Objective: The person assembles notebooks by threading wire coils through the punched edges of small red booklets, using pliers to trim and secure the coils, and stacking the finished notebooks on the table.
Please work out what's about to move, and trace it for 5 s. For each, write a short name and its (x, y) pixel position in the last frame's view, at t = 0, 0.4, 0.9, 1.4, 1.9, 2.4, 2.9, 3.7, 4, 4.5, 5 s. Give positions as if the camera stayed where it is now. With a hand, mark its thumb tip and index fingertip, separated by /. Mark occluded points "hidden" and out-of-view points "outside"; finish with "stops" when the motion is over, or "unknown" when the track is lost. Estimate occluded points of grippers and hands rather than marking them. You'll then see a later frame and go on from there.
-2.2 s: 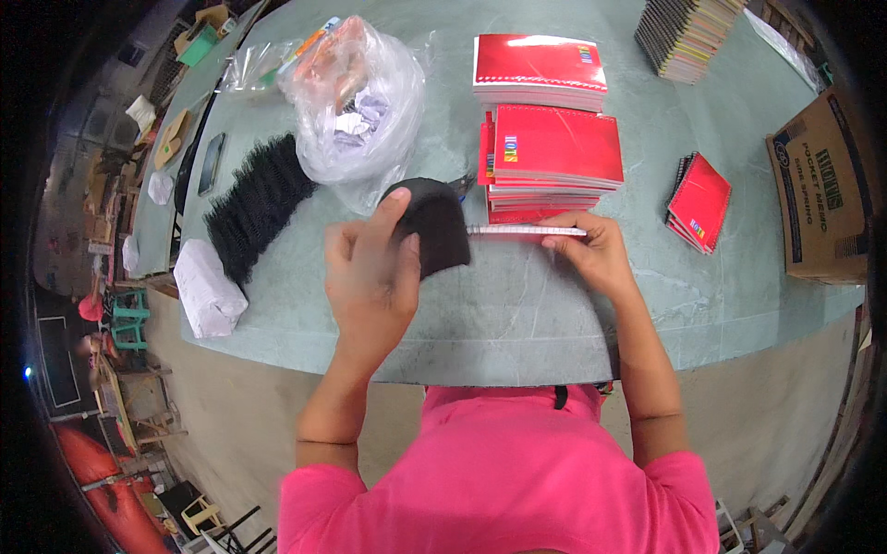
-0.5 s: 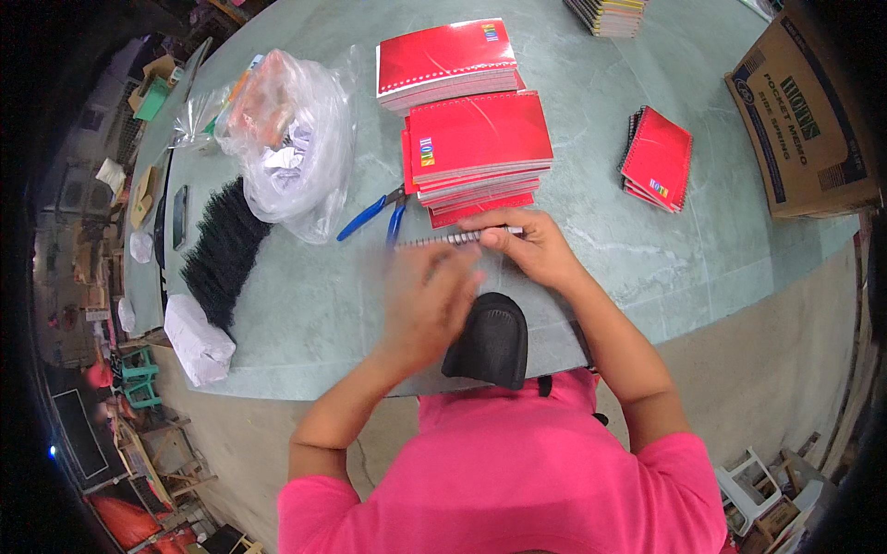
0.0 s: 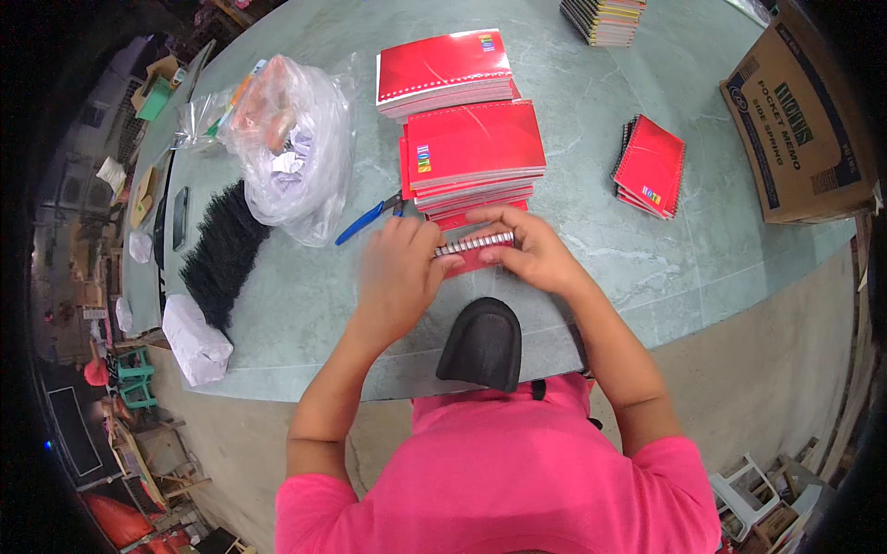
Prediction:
blue-handled pliers: (377, 215) (377, 215) (377, 215) (350, 274) (370, 291) (380, 311) (351, 248) (298, 228) (365, 246) (384, 226) (387, 225)
small red notebook: (468, 252) (445, 253) (459, 261) (451, 247) (456, 256) (458, 257) (464, 282) (658, 164) stops
small red notebook: (474, 141) (474, 141) (474, 141) (474, 141) (474, 141) (474, 141) (474, 141) (474, 141) (474, 141) (468, 156) (469, 260)
black wire coil: (464, 245) (433, 246) (447, 260) (419, 244) (419, 254) (436, 257) (444, 285) (631, 147) (627, 146) (613, 148) (613, 148)
left hand: (451, 266)/(441, 236) (504, 254)/(507, 234) (422, 243)/(405, 212) (372, 295)/(374, 267) (398, 303)/(399, 285) (401, 300)/(417, 302) (380, 244)/(382, 243) (320, 224)/(307, 208) (378, 252)/(362, 226) (399, 255)/(375, 230) (443, 277)/(436, 258)
right hand: (479, 251)/(468, 240) (489, 256)/(475, 250) (492, 269)/(480, 246) (427, 253)/(419, 231) (411, 258)/(390, 250) (415, 254)/(421, 242) (424, 292)/(417, 275) (678, 208)/(666, 190) (683, 204)/(670, 189) (484, 202)/(453, 168) (507, 266)/(515, 237)

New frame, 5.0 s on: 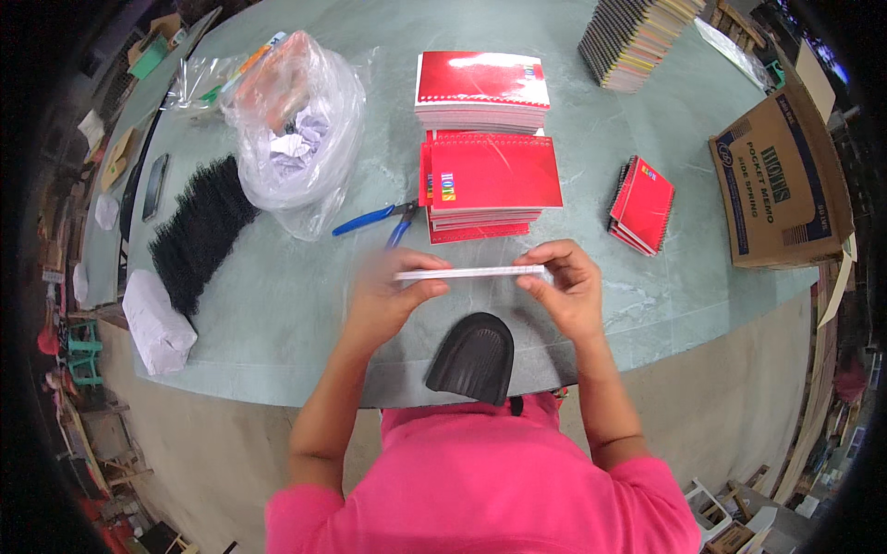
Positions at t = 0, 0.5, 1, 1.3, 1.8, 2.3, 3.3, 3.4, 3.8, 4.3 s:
black rubber pad: (471, 360) (471, 360) (471, 360) (471, 360) (471, 360) (471, 360) (471, 360) (471, 360) (478, 363) (406, 283)
small red notebook: (471, 273) (461, 284) (463, 274) (456, 268) (461, 268) (459, 270) (469, 276) (472, 278) (476, 272) (476, 256)
black wire coil: hidden hidden hidden (152, 281) (388, 284) (386, 281) (383, 285) (380, 290) (373, 279) (387, 267)
left hand: (441, 286)/(436, 267) (273, 238)/(272, 234) (185, 242)/(183, 251) (164, 272)/(160, 265) (406, 290)/(403, 270) (404, 274)/(405, 274) (394, 295)/(389, 282) (394, 291)/(389, 282) (460, 337)/(452, 313) (379, 274)/(375, 243)
right hand: (509, 282)/(519, 255) (489, 289)/(484, 267) (479, 277)/(473, 267) (450, 270)/(450, 254) (444, 274)/(448, 262) (440, 278)/(435, 266) (422, 286)/(425, 268) (424, 289)/(424, 272) (426, 279)/(417, 265) (492, 260)/(488, 246)

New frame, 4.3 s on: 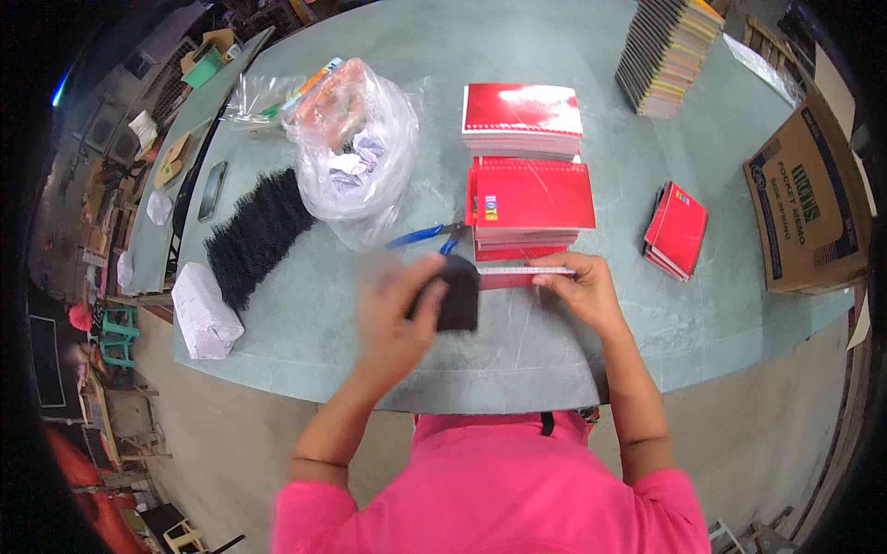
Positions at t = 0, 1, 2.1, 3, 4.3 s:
black rubber pad: (452, 294) (472, 297) (503, 304) (501, 347) (501, 347)
black wire coil: (434, 278) (470, 254) hidden (504, 268) (508, 272)
left hand: (427, 284)/(426, 255) (455, 288)/(463, 259) (501, 299)/(514, 278) (541, 288)/(545, 266) (423, 281)/(420, 240)
right hand: (534, 280)/(531, 267) (532, 278)/(531, 264) (524, 289)/(514, 270) (522, 290)/(517, 280) (483, 286)/(478, 264)

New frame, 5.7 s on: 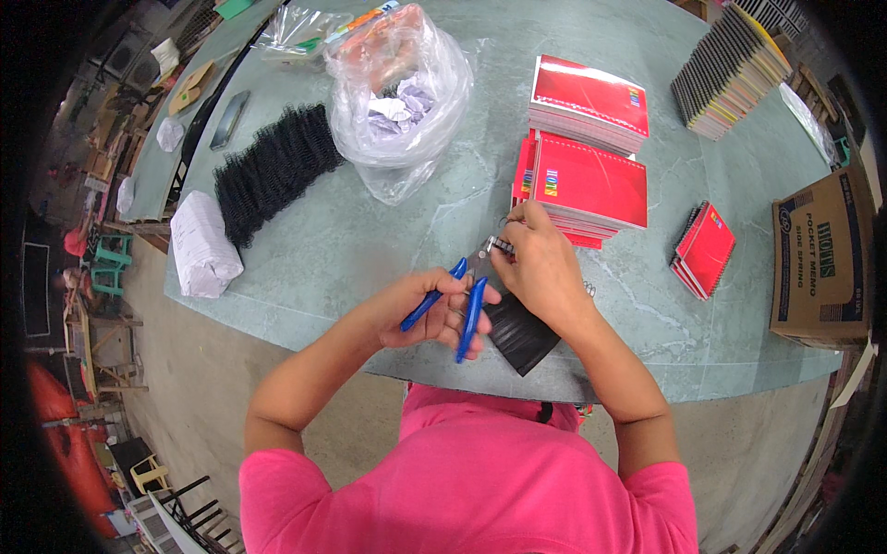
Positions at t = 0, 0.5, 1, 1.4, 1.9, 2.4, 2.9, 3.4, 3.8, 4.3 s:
blue-handled pliers: (456, 298) (457, 227) (393, 134) (409, 185) (443, 223) (452, 198) stops
small red notebook: (541, 269) (530, 283) (592, 279) (749, 286) (696, 247) (707, 248) stops
small red notebook: (590, 181) (590, 181) (590, 181) (590, 181) (590, 181) (562, 211) (536, 268) stops
black wire coil: (538, 263) (527, 279) (668, 282) (737, 284) (685, 228) (697, 226) (697, 226) hidden hidden hidden
left hand: (467, 294)/(487, 301) (477, 248)/(471, 244) (421, 139)/(411, 126) (431, 196)/(422, 176) (453, 233)/(439, 204) (501, 247)/(494, 225) (517, 273)/(514, 259) (502, 277)/(502, 260) (294, 166)/(284, 183) (292, 241)/(287, 248)
right hand: (499, 252)/(509, 241) (488, 279)/(486, 259) (581, 291)/(584, 272) (763, 223)/(768, 214) (704, 202)/(714, 202) (552, 255)/(538, 214) (559, 282)/(564, 269) (532, 273)/(526, 257) (532, 274)/(527, 266) (534, 268)/(527, 255)

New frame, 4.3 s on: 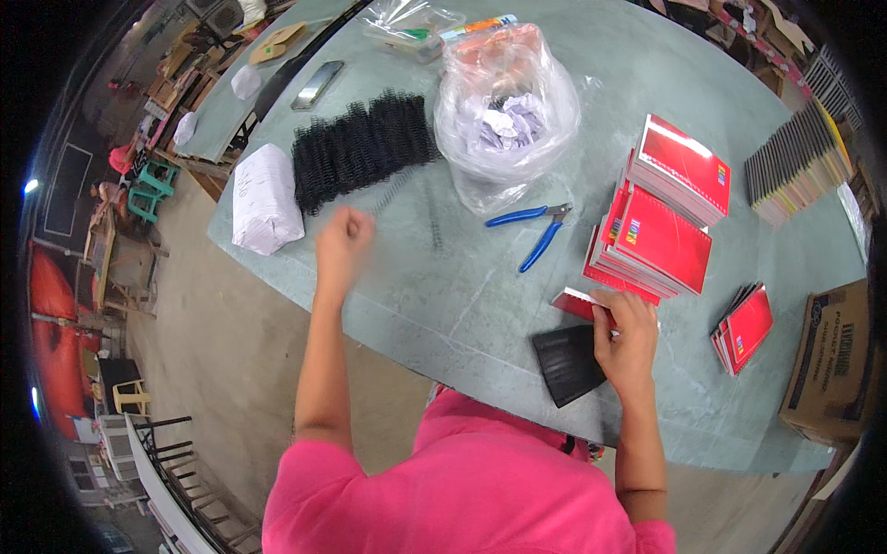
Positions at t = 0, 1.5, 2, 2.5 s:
small red notebook: (599, 309) (604, 294) stops
black wire coil: (384, 198) (501, 284) (465, 285) (534, 280)
black wire coil: (432, 215) (540, 341) stops
left hand: (367, 222)/(359, 227) (505, 284)/(514, 267) (443, 315)/(464, 302) (545, 287)/(545, 271)
right hand: (600, 309)/(598, 296) (604, 294)/(602, 277) (604, 290)/(602, 275) (590, 291)/(592, 276)

